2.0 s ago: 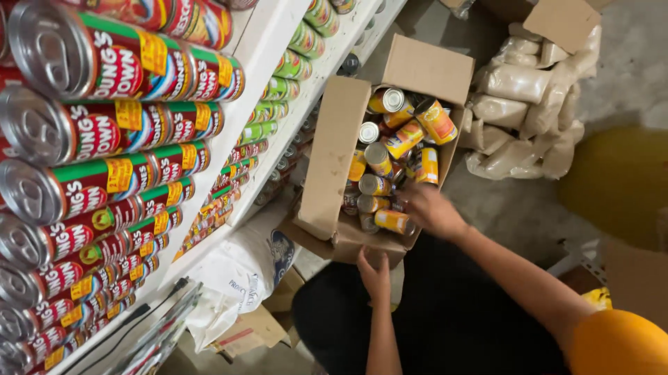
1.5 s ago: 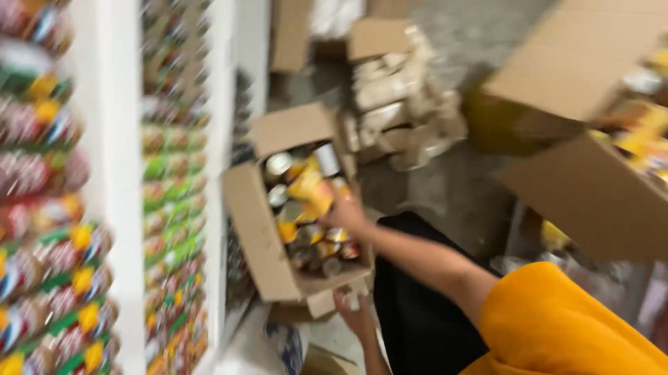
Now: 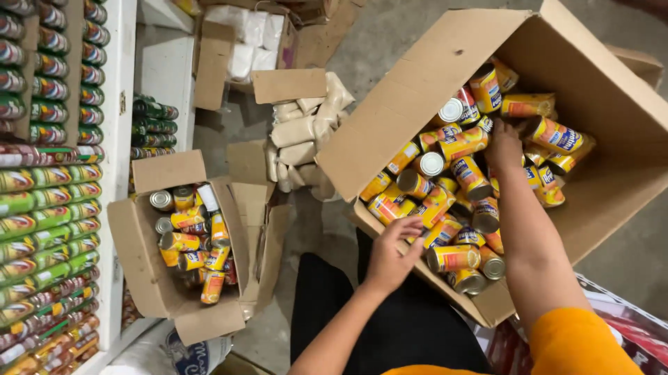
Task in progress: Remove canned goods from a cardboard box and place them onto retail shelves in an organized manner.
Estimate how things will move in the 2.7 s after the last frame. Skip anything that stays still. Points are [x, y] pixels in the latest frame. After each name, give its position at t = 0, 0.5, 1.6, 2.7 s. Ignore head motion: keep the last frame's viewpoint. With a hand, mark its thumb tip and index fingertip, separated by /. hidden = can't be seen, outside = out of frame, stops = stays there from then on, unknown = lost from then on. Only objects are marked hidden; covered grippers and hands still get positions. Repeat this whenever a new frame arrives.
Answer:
Argentina corned beef can: hidden [411, 194] [338, 361] hidden
left hand: [420, 239]/[417, 218] [422, 199]/[399, 187] [332, 367]/[350, 344] unknown
right hand: [487, 137]/[496, 119] [448, 189]/[448, 173] [345, 193]/[300, 167] unknown

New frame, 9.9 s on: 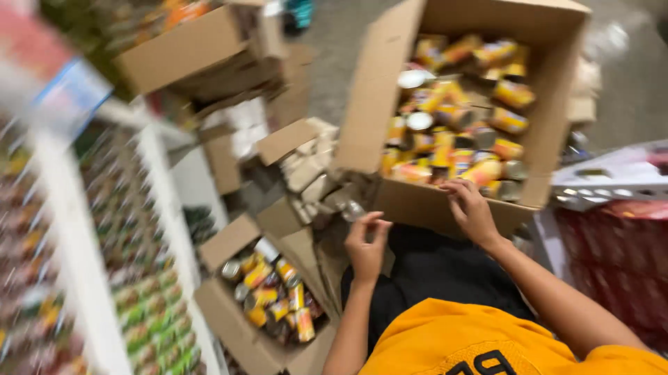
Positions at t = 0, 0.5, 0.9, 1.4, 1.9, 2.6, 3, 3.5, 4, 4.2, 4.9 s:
Argentina corned beef can: hidden [420, 67] [420, 67] [419, 78] [445, 74] [419, 136] [419, 140] [411, 160] [394, 181] [387, 215] outside
Argentina corned beef can: hidden hidden hidden hidden hidden hidden hidden hidden [474, 149] [491, 132] [210, 339]
left hand: [381, 219]/[374, 212] [430, 164]/[427, 158] [451, 157]/[446, 151] [449, 159]/[444, 150] [446, 145]/[424, 126] [429, 153]/[411, 146] [431, 157]/[417, 153] [419, 174]/[413, 171] [394, 201]/[389, 190] [389, 228]/[385, 216] outside
right hand: [450, 193]/[443, 183] [471, 130]/[480, 114] [444, 103]/[451, 90] [420, 96]/[434, 78] [446, 97]/[450, 73] [452, 128]/[456, 121] [441, 119]/[466, 88] [457, 127]/[462, 117] [470, 150]/[480, 135] [502, 125]/[486, 125] [207, 303]/[183, 329]

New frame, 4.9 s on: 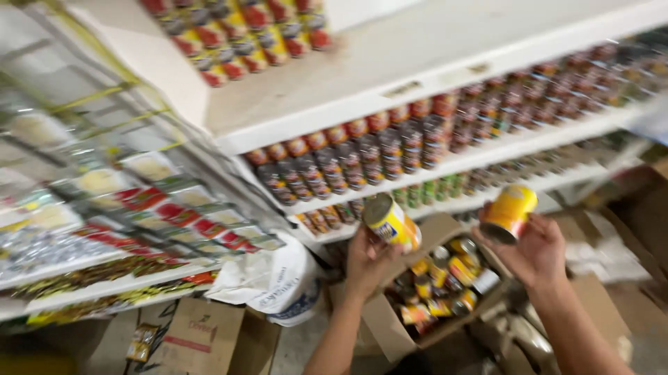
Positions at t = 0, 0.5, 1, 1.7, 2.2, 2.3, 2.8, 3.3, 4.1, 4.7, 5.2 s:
Argentina corned beef can: [391, 223] [274, 78] [275, 76] outside outside outside outside outside outside stops
Argentina corned beef can: [508, 214] [317, 69] [311, 70] outside outside outside outside outside outside outside outside
left hand: [399, 247]/[384, 218] [292, 97]/[267, 80] [294, 92]/[264, 74] outside outside outside outside [251, 1]/outside [285, 14]/outside [289, 15]/outside [288, 14]/outside
right hand: [545, 210]/[509, 200] [315, 92]/[328, 48] [315, 91]/[322, 66] outside outside outside outside outside outside outside outside

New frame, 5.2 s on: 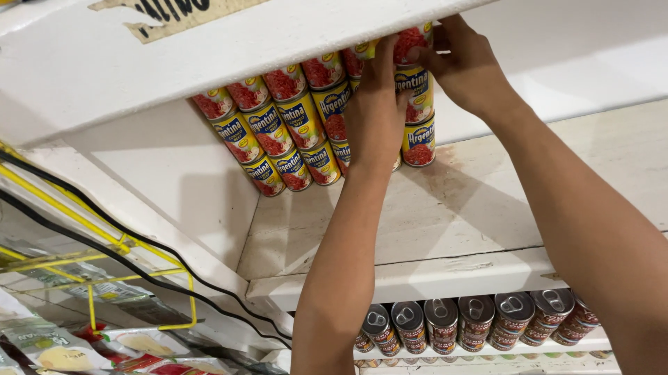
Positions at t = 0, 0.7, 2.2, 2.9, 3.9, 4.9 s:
Argentina corned beef can: [413, 44] [411, 45] [413, 49] [414, 47] [403, 34] [401, 38]
left hand: [410, 92]/[387, 32] [406, 90]/[382, 33] [404, 94]/[386, 35] [407, 85]/[393, 27] [398, 82]/[375, 21] [400, 81]/[374, 25]
right hand: [414, 55]/[422, 17] [403, 70]/[418, 26] [413, 63]/[425, 35] [426, 47]/[440, 21] [399, 51]/[418, 19] [394, 58]/[407, 33]

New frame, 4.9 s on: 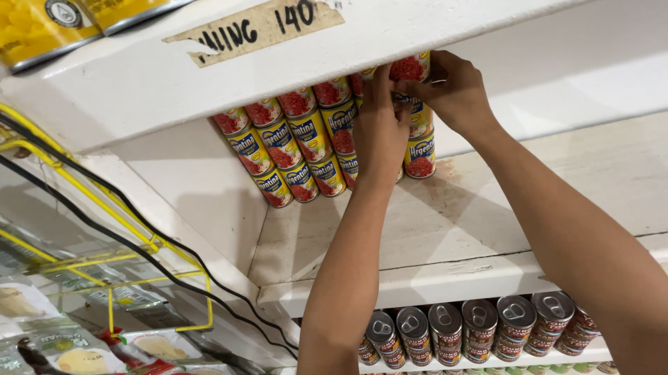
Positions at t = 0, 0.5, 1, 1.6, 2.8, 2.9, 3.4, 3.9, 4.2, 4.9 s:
left hand: [408, 106]/[385, 57] [401, 101]/[384, 59] [474, 188]/[480, 177] outside outside outside outside outside outside outside
right hand: [402, 85]/[414, 64] [425, 63]/[435, 48] outside outside outside outside outside outside outside outside

